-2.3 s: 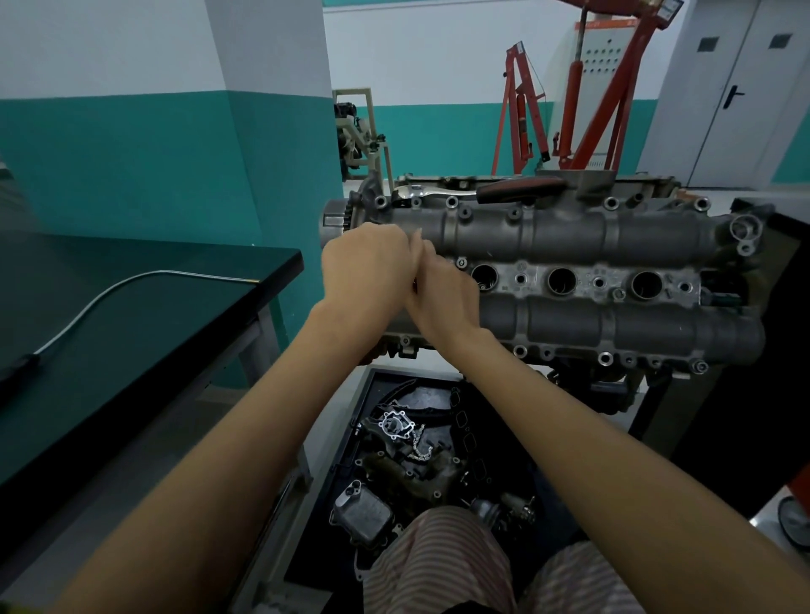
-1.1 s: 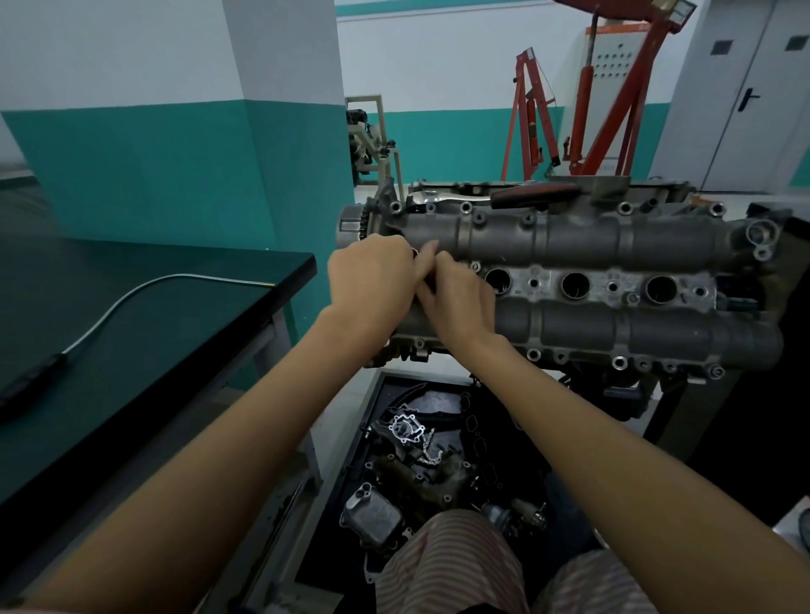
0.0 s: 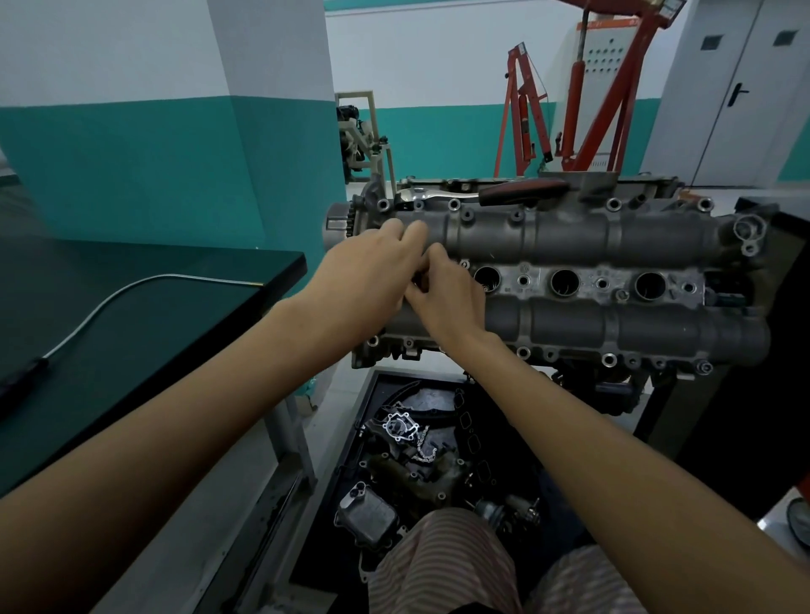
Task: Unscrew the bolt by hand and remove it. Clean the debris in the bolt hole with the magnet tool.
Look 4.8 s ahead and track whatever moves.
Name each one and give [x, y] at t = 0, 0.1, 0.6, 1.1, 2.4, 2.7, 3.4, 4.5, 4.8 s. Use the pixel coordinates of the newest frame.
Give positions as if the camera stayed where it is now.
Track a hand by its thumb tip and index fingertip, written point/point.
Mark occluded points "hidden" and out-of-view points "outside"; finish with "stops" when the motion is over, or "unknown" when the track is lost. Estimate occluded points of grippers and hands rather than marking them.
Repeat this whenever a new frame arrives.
chrome socket with extension bar: [419, 275] [419, 275] [411, 264] hidden [353, 263] [363, 296] [439, 155] [463, 186] [463, 187]
left hand: [408, 262]/[407, 241] [417, 249]/[389, 249] [436, 254]/[373, 261] [442, 245]/[402, 236] unknown
right hand: [404, 276]/[420, 271] [402, 275]/[422, 271] [402, 277]/[421, 264] [398, 283]/[424, 262] [400, 248]/[401, 247] [411, 261]/[409, 263] [492, 149]/[485, 135] [492, 185]/[504, 179] [502, 185]/[514, 174]

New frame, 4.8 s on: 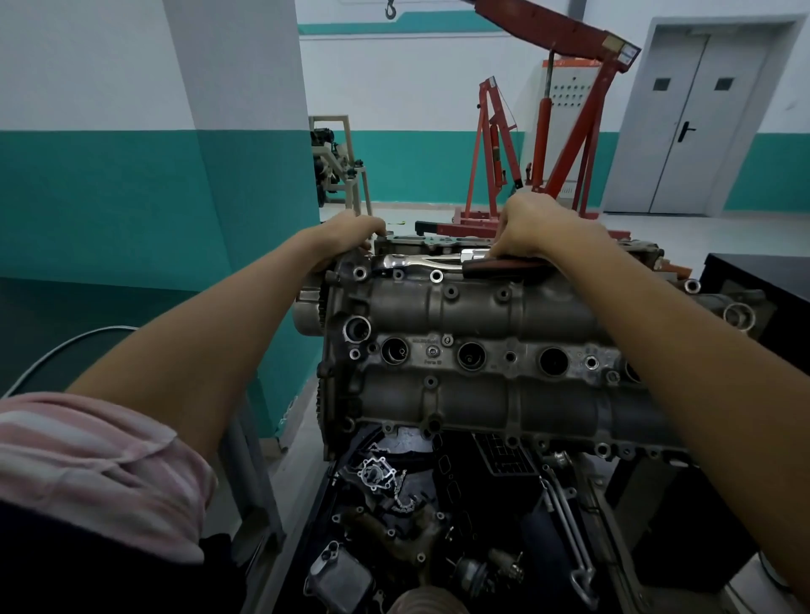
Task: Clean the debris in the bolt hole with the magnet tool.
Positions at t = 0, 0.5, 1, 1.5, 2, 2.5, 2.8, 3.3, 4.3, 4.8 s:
flexible magnetic pickup tool with black handle: [70, 341] [70, 341] [70, 341] [32, 378] [143, 334] [214, 170] [291, 106] [475, 26] [390, 238] [400, 242]
left hand: [382, 230]/[374, 238] [385, 212]/[376, 234] [289, 250]/[298, 255] outside [131, 416]/[153, 433] [165, 272]/[136, 249] [183, 204]/[219, 243] [345, 170]/[329, 228] [349, 269]/[386, 293] [351, 284]/[382, 290]
right hand: [485, 251]/[497, 239] [479, 236]/[493, 240] [295, 240]/[305, 239] outside/[20, 479] [150, 393]/[142, 394] [273, 286]/[318, 314] [366, 249]/[415, 300] [496, 118]/[465, 224] [377, 257]/[409, 302] [392, 265]/[421, 318]

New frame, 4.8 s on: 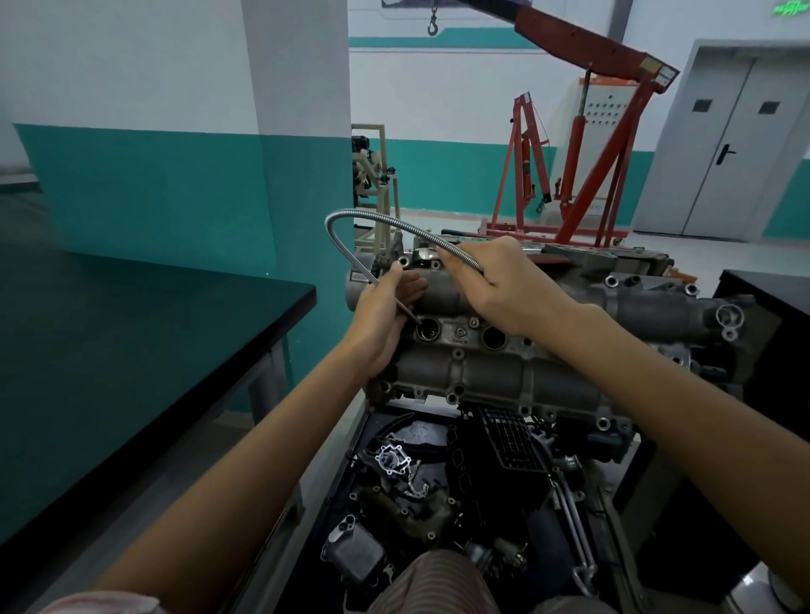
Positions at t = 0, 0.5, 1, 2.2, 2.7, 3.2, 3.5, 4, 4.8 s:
flexible magnetic pickup tool with black handle: [437, 239] [490, 272] [499, 304] [509, 205] [591, 87] [610, 117] [548, 104] [288, 167] [121, 261]
spark plug (bolt) with white tip: hidden hidden hidden hidden [421, 327] [357, 341] [330, 338] hidden hidden
left hand: [399, 268]/[423, 274] [404, 235]/[406, 270] [434, 237]/[431, 271] [439, 277]/[444, 278] [408, 268]/[421, 277] [392, 244]/[406, 265] [332, 236]/[338, 253] [264, 250]/[254, 280] [138, 345]/[107, 357]
right hand: [439, 249]/[460, 289] [480, 281]/[513, 310] [407, 238]/[439, 285] [445, 179]/[496, 238] [581, 56]/[585, 141] [620, 96]/[622, 139] [538, 93]/[560, 115] [289, 98]/[262, 110] [79, 387]/[101, 389]

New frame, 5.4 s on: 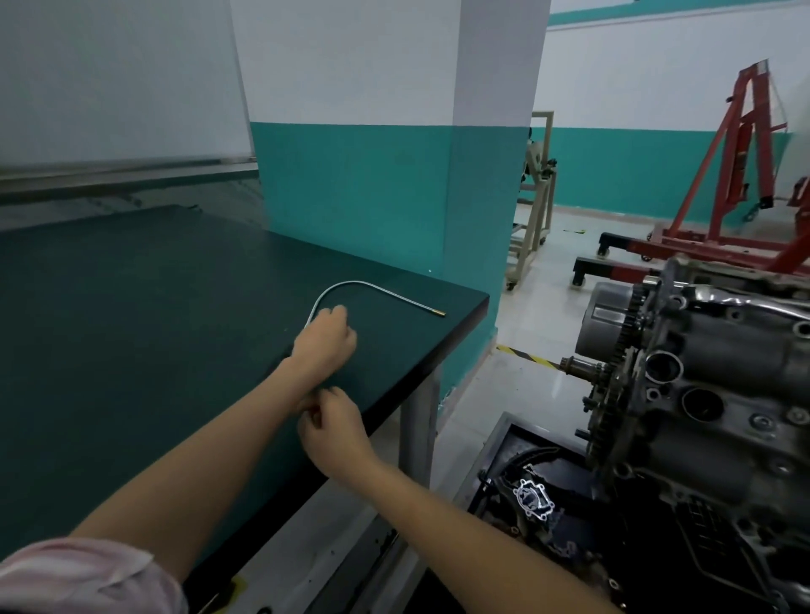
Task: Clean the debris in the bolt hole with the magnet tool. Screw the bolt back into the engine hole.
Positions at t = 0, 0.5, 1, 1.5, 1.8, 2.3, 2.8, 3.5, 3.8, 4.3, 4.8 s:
chrome socket with extension bar: [766, 301] [766, 301] [766, 301] [766, 301] outside outside outside outside outside outside outside
left hand: [344, 326]/[338, 326] [339, 340]/[328, 339] [363, 295]/[352, 294] [774, 237]/[784, 249] [791, 298]/[800, 297] outside/[806, 319] outside outside outside outside outside
right hand: [307, 413]/[299, 420] [307, 417]/[308, 435] [342, 377]/[345, 382] [802, 251]/outside outside outside outside outside outside outside outside

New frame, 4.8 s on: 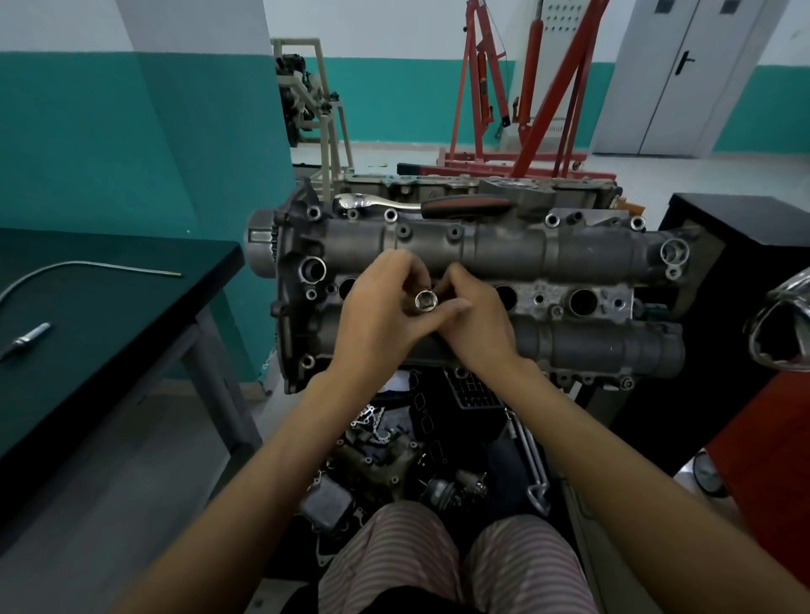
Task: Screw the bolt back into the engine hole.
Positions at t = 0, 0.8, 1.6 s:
left hand: [463, 300]/[426, 283] [444, 287]/[414, 289] [435, 277]/[445, 243]
right hand: [420, 304]/[440, 299] [412, 305]/[423, 276] [423, 271]/[429, 236]

